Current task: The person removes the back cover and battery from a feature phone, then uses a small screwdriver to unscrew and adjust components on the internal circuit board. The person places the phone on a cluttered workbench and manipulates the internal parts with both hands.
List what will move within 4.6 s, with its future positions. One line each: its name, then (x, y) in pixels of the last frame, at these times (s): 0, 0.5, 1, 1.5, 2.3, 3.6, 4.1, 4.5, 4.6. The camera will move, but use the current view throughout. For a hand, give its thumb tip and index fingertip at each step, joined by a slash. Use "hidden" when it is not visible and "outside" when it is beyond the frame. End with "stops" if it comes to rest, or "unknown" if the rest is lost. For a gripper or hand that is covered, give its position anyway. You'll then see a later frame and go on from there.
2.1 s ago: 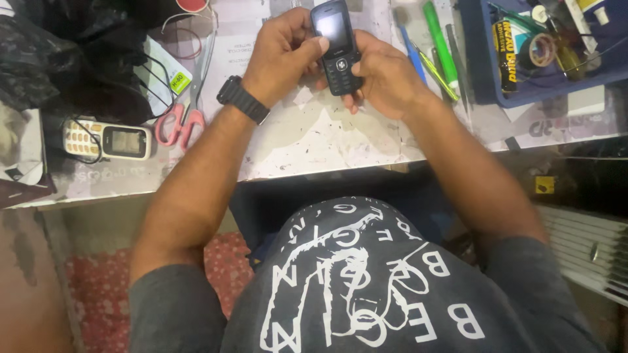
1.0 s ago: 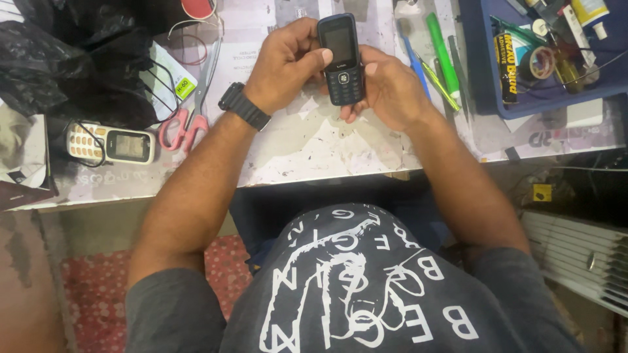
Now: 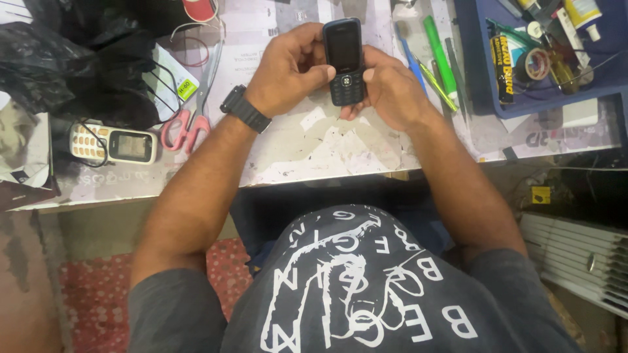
black feature phone: (344, 62) (341, 66) (344, 69) (344, 70) (348, 67) (347, 65) (344, 84) (358, 77) (355, 69)
dark blue phone back cover: hidden hidden hidden hidden hidden hidden (344, 86) (358, 78) (354, 71)
left hand: (331, 71)/(339, 39) (331, 70)/(336, 44) (334, 73)/(337, 47) (335, 73)/(338, 47) (339, 72)/(338, 50) (337, 68)/(336, 50) (335, 61)/(342, 52) (341, 57)/(338, 34) (340, 51)/(337, 30)
right hand: (371, 76)/(340, 62) (366, 93)/(337, 66) (361, 93)/(339, 69) (363, 93)/(341, 71) (366, 90)/(344, 69) (366, 88)/(344, 66) (358, 84)/(345, 55) (375, 76)/(347, 51) (377, 75)/(337, 48)

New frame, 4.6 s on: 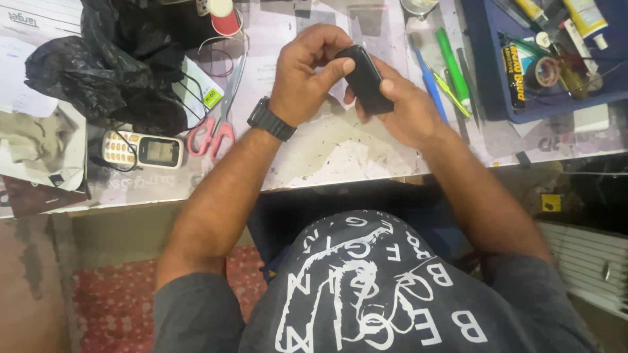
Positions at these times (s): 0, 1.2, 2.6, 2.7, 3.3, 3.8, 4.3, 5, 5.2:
black feature phone: (366, 79) (349, 70) (372, 75) (374, 72) (373, 83) (374, 85) (374, 80) (380, 87) (381, 88)
dark blue phone back cover: (365, 80) (345, 70) (372, 75) (374, 72) (373, 84) (374, 86) (374, 80) (379, 88) (380, 89)
left hand: (352, 63)/(350, 43) (331, 68)/(346, 39) (346, 55)/(358, 42) (349, 60)/(359, 42) (352, 70)/(356, 51) (345, 59)/(360, 50) (348, 63)/(357, 49) (361, 80)/(363, 53) (361, 81)/(365, 52)
right hand: (388, 84)/(348, 60) (352, 106)/(353, 56) (395, 64)/(359, 57) (400, 56)/(361, 57) (395, 82)/(359, 79) (395, 81)/(363, 80) (397, 66)/(355, 58) (385, 64)/(361, 100) (387, 67)/(364, 100)

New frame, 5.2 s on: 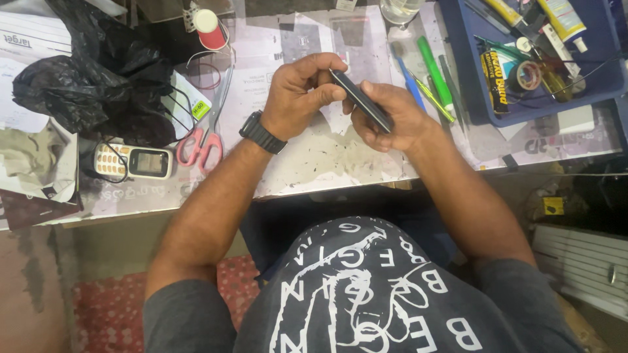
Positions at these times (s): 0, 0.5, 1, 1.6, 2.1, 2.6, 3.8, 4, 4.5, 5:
black feature phone: (362, 101) (349, 87) (343, 83) (360, 97) (353, 74) (355, 80) (339, 104) (339, 104) (336, 105) (329, 90)
dark blue phone back cover: (361, 102) (348, 87) (341, 84) (361, 97) (353, 74) (354, 78) (337, 103) (337, 103) (331, 105) (325, 90)
left hand: (342, 95)/(345, 67) (327, 72)/(334, 55) (323, 71)/(332, 55) (352, 107)/(355, 61) (329, 65)/(330, 45) (328, 69)/(334, 46) (333, 80)/(353, 76) (333, 78)/(354, 77) (334, 83)/(352, 65) (312, 75)/(324, 48)
right hand: (367, 80)/(347, 112) (362, 90)/(342, 67) (355, 99)/(332, 64) (373, 82)/(351, 96) (387, 101)/(351, 59) (351, 91)/(352, 70) (338, 104)/(343, 83) (338, 103)/(344, 82) (341, 110)/(346, 80) (338, 133)/(346, 88)

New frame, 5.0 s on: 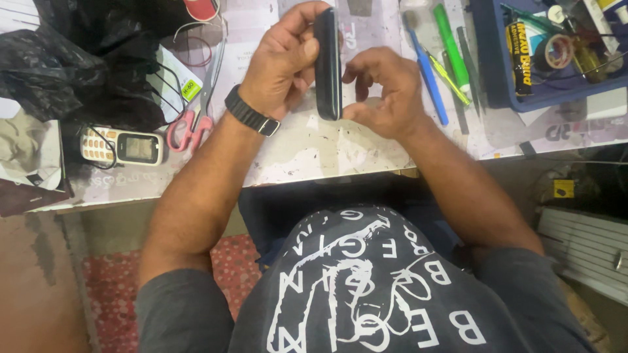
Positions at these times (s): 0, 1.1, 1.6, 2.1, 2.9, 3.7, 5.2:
black feature phone: (332, 65) (346, 75) (353, 78) (351, 63) (345, 59) (340, 63) (356, 66)
dark blue phone back cover: (327, 65) (346, 78) (350, 79) (346, 66) (334, 62) hidden (349, 73)
left hand: (313, 48)/(327, 16) (338, 97)/(342, 69) (346, 82)/(338, 45) (339, 71)/(333, 44) (327, 62)/(329, 44) (320, 62)/(327, 35) (351, 43)/(337, 32)
right hand: (341, 114)/(350, 63) (337, 90)/(338, 70) (366, 99)/(348, 25) (361, 90)/(353, 22) (336, 97)/(353, 22) (334, 96)/(354, 25) (359, 67)/(348, 23)

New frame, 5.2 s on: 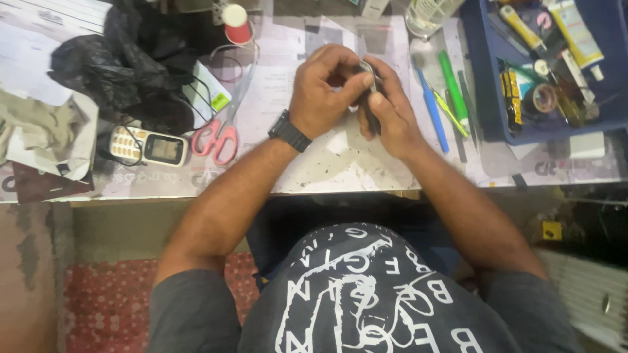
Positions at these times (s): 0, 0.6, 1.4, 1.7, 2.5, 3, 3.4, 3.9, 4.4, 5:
black feature phone: (371, 96) (379, 88) (381, 92) (375, 94) (373, 86) (367, 86) (356, 96) (360, 92) (361, 96) (367, 94)
dark blue phone back cover: (367, 100) (368, 97) (333, 87) (323, 84) (315, 97) (294, 96) stops
black and white phone battery: hidden hidden (379, 85) (372, 88) (372, 79) (360, 86) (353, 104) (360, 101) (359, 105) (365, 104)
left hand: (368, 76)/(357, 66) (359, 72)/(357, 55) (325, 54)/(324, 52) (306, 52)/(313, 55) (303, 106)/(323, 100) (281, 61)/(277, 64) (346, 77)/(348, 73) (348, 69)/(368, 74) (343, 68)/(375, 88) (362, 84)/(381, 83)
right hand: (374, 96)/(366, 60) (394, 75)/(366, 58) (400, 84)/(377, 71) (395, 105)/(372, 74) (389, 93)/(383, 66) (376, 92)/(376, 60) (381, 83)/(368, 57) (367, 97)/(374, 85) (369, 107)/(373, 97) (366, 109)/(375, 96)

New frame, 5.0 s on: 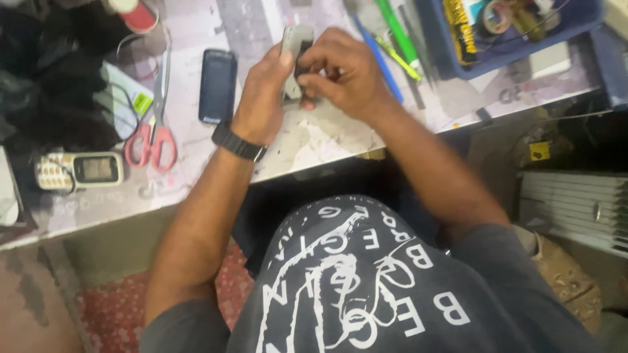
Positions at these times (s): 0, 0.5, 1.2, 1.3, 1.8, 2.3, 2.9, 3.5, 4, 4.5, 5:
small yellow-green screwdriver: (397, 58) (397, 58) (397, 58) (397, 58) (397, 58) (397, 58) (385, 33) (385, 31) (352, 41) (350, 33) (353, 40)
left hand: (285, 54)/(310, 47) (291, 56)/(308, 40) (268, 44)/(307, 61) (266, 44)/(307, 59) (267, 48)/(306, 62) (291, 55)/(309, 52) (265, 43)/(306, 42) (301, 73)/(312, 43) (305, 77)/(315, 49) (299, 62)/(316, 62) (273, 44)/(317, 62)
right hand: (300, 79)/(305, 64) (303, 82)/(304, 69) (302, 79)/(301, 64) (301, 81)/(300, 63) (297, 86)/(300, 69) (320, 63)/(329, 56) (408, 38)/(409, 39) (361, 38)/(351, 25) (337, 49)/(340, 35) (336, 41)/(337, 41) (337, 48)/(336, 42)

